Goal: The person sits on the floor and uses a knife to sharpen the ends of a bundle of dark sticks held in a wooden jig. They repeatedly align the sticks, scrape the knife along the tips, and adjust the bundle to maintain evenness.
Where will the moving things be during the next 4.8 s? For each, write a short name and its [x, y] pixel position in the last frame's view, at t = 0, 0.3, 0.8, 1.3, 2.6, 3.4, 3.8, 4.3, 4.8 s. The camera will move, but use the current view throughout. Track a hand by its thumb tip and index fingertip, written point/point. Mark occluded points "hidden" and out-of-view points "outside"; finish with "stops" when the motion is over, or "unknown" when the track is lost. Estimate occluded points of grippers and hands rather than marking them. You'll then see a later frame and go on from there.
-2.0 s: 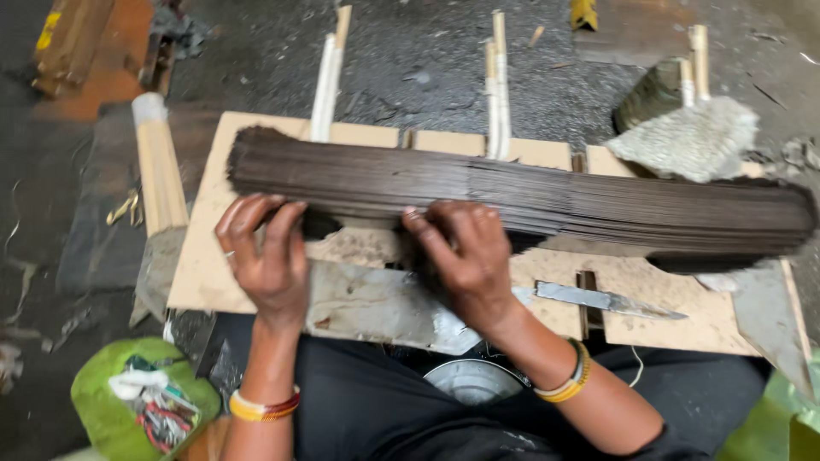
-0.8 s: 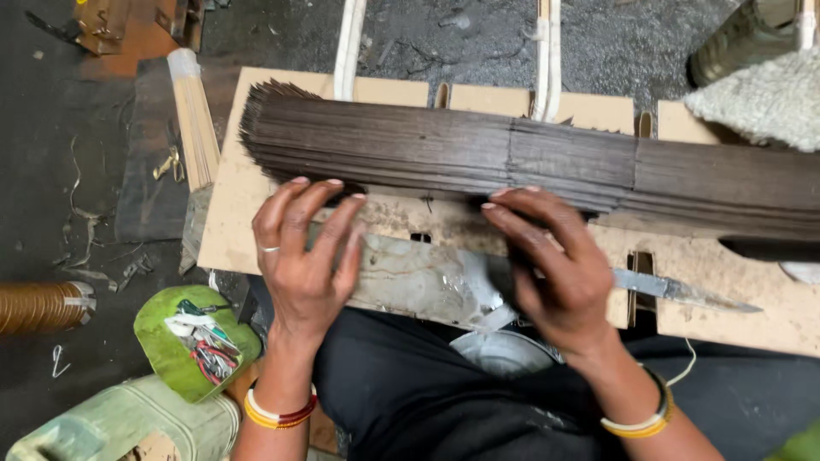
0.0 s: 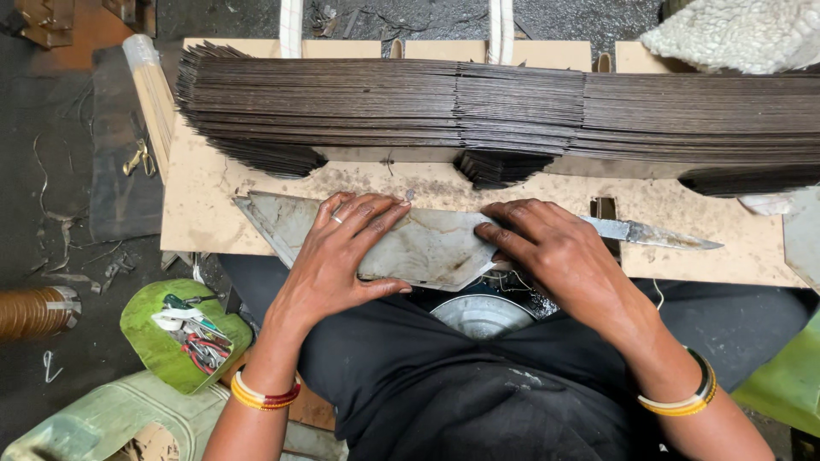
rust-streaked trapezoid metal sheet: [404, 243] [403, 246] [406, 250] [373, 244] outside [184, 201] [325, 282] [392, 253] [395, 255]
left hand: [407, 291]/[406, 202] [407, 288]/[404, 206] [405, 288]/[404, 207] [361, 290]/[351, 191] [60, 220]/[53, 76] [141, 240]/[99, 221] [306, 279]/[316, 241] [384, 235]/[403, 200] [383, 240]/[405, 202]
right hand: [514, 255]/[484, 223] [516, 258]/[481, 220] [502, 261]/[485, 223] [495, 243]/[471, 191] [534, 248]/[545, 204] [535, 248]/[538, 200] [513, 259]/[509, 221] [527, 250]/[529, 228] [524, 248]/[517, 218]

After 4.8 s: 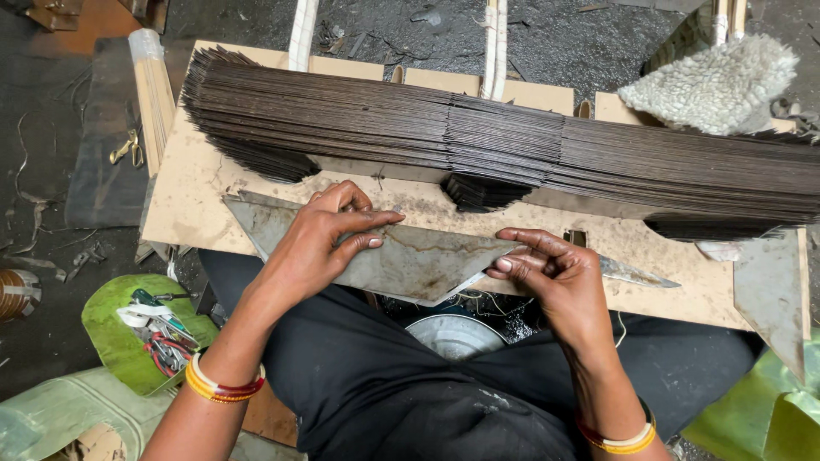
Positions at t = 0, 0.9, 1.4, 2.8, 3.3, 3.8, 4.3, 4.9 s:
knife with tape-wrapped handle: [618, 270] [618, 270] [618, 270] [618, 270] [563, 250] [700, 251] [629, 194] [571, 159]
rust-streaked trapezoid metal sheet: [391, 259] [405, 269] [432, 261] [377, 262] [355, 250] [317, 257] [224, 255] [342, 201]
left hand: [380, 246]/[402, 213] [334, 247]/[377, 223] [407, 258]/[429, 241] [357, 260]/[363, 245] [316, 258]/[331, 242] [274, 280]/[271, 267] [222, 314]/[211, 301] [280, 263]/[257, 240]
right hand: [506, 265]/[502, 237] [530, 261]/[534, 248] [562, 261]/[565, 247] [531, 288]/[532, 282] [578, 280]/[573, 238] [711, 271]/[746, 267] [626, 211]/[646, 212] [574, 205]/[577, 186]

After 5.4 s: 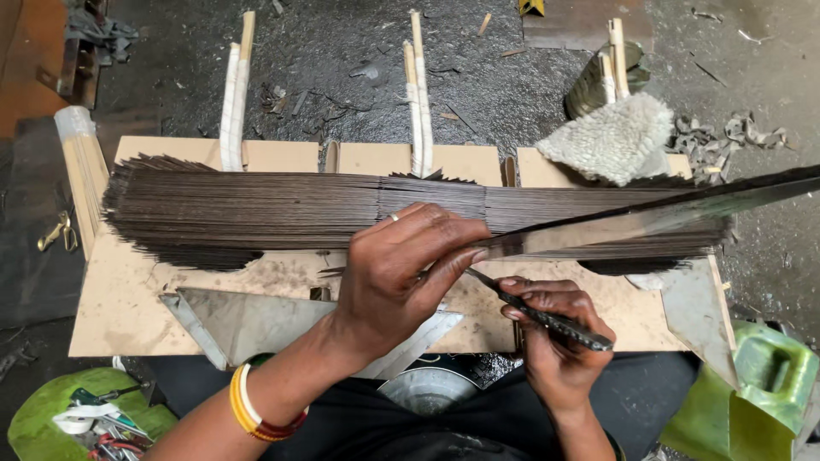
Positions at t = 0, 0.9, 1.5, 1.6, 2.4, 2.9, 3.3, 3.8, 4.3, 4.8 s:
knife with tape-wrapped handle: [536, 314] [621, 320] [805, 352] [806, 351] [759, 351] [775, 302] [734, 345] outside [766, 348] [753, 307]
rust-streaked trapezoid metal sheet: [589, 230] [585, 258] [588, 264] [589, 265] [595, 263] [593, 264] hidden hidden hidden hidden
left hand: [482, 255]/[479, 233] [500, 263]/[515, 250] [510, 265]/[529, 249] [508, 267]/[529, 251] [528, 261]/[541, 252] [538, 264]/[547, 260] [537, 263]/[552, 257] [539, 266]/[547, 259] [543, 264]/[554, 258] [542, 265]/[555, 260]
right hand: [524, 310]/[531, 305] [622, 325]/[638, 318] [809, 346]/[808, 339] [809, 343]/[808, 336] [752, 326]/[760, 337] [771, 311]/[772, 303] [729, 328]/[746, 344] outside [776, 339]/[782, 346] [754, 303]/[758, 302]

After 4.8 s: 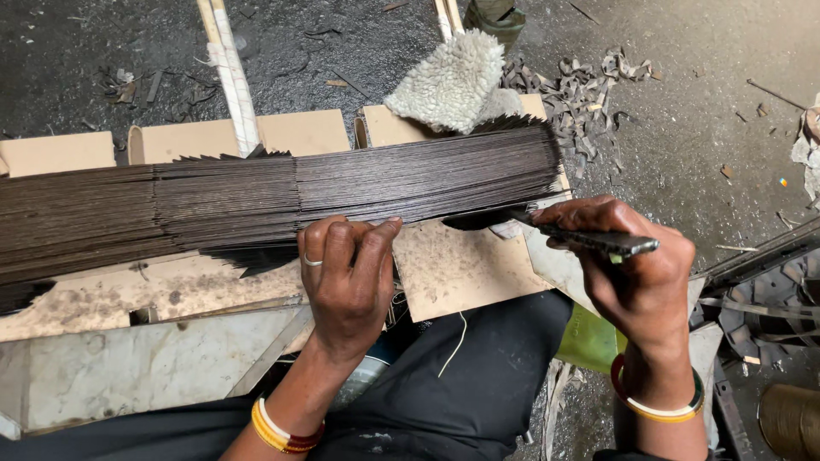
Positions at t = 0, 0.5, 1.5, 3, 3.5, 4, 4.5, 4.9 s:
knife with tape-wrapped handle: [579, 236] [568, 261] [593, 303] [498, 288] [446, 288] [465, 287] [618, 267] [596, 285]
right hand: [582, 231]/[581, 230] [575, 247]/[578, 251] [622, 317]/[610, 299] [550, 288]/[549, 274] [464, 301]/[438, 259] [477, 300]/[470, 271] [632, 259]/[655, 260] [613, 267]/[625, 270]

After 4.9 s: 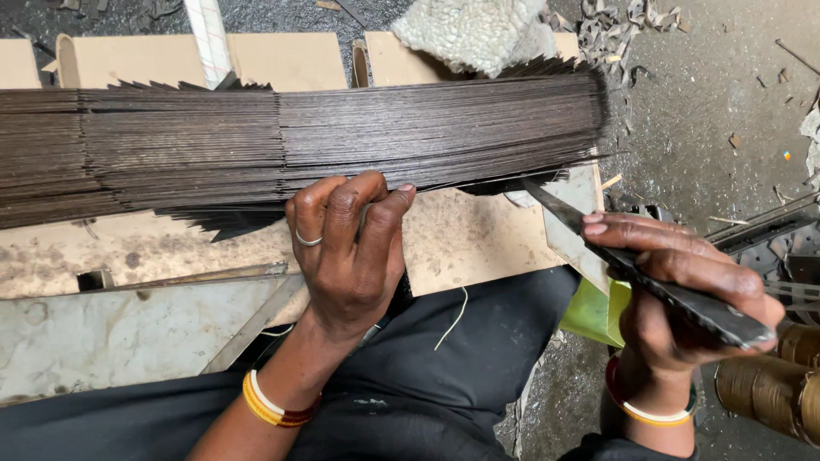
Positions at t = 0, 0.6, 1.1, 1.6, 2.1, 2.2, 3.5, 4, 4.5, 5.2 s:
knife with tape-wrapped handle: [638, 273] [638, 216] [603, 265] [619, 279] [609, 261] [613, 250] [614, 239] [532, 234] [473, 230] [476, 237]
left hand: [398, 192]/[406, 191] [395, 192]/[410, 187] [395, 197]/[411, 188] [393, 196]/[405, 189] [391, 198]/[406, 191] [394, 201]/[406, 194] [398, 198]/[412, 189] [422, 195]/[418, 194] [413, 207]/[405, 189] [402, 199]/[400, 193]
right hand: [666, 255]/[673, 257] [628, 212]/[644, 212] [618, 262]/[620, 260] [643, 287]/[657, 270] [619, 246]/[617, 245] [614, 240]/[621, 240] [627, 213]/[632, 226] [620, 182]/[632, 156] [441, 265]/[435, 242] [533, 173]/[536, 173]

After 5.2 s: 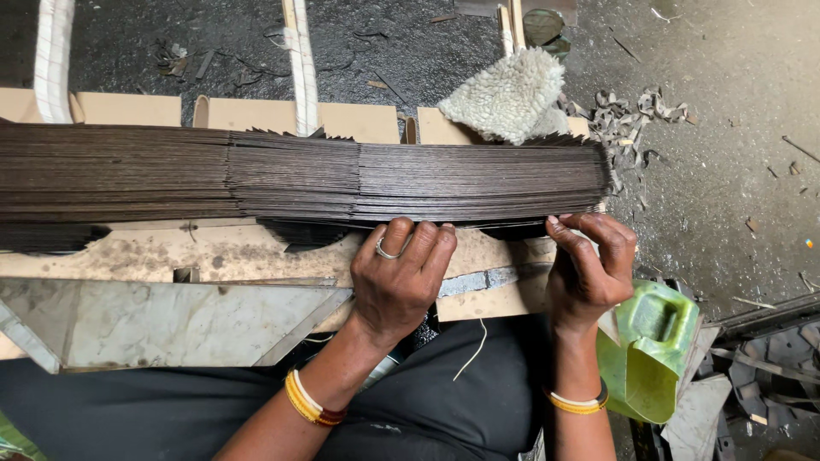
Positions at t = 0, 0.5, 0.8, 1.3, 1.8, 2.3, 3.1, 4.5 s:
left hand: [444, 234]/[444, 228] [451, 232]/[444, 233] [449, 232]/[443, 233] [445, 230]/[436, 237] [444, 235]/[435, 238] [441, 233]/[432, 241] [434, 231]/[432, 231] [46, 332]/[10, 282]
right hand: [552, 224]/[555, 223] [558, 224]/[557, 227] [558, 221]/[560, 231] [549, 229]/[550, 228] [547, 241]/[545, 230] [546, 232]/[539, 230] [532, 225]/[536, 229] [237, 348]/[232, 283]

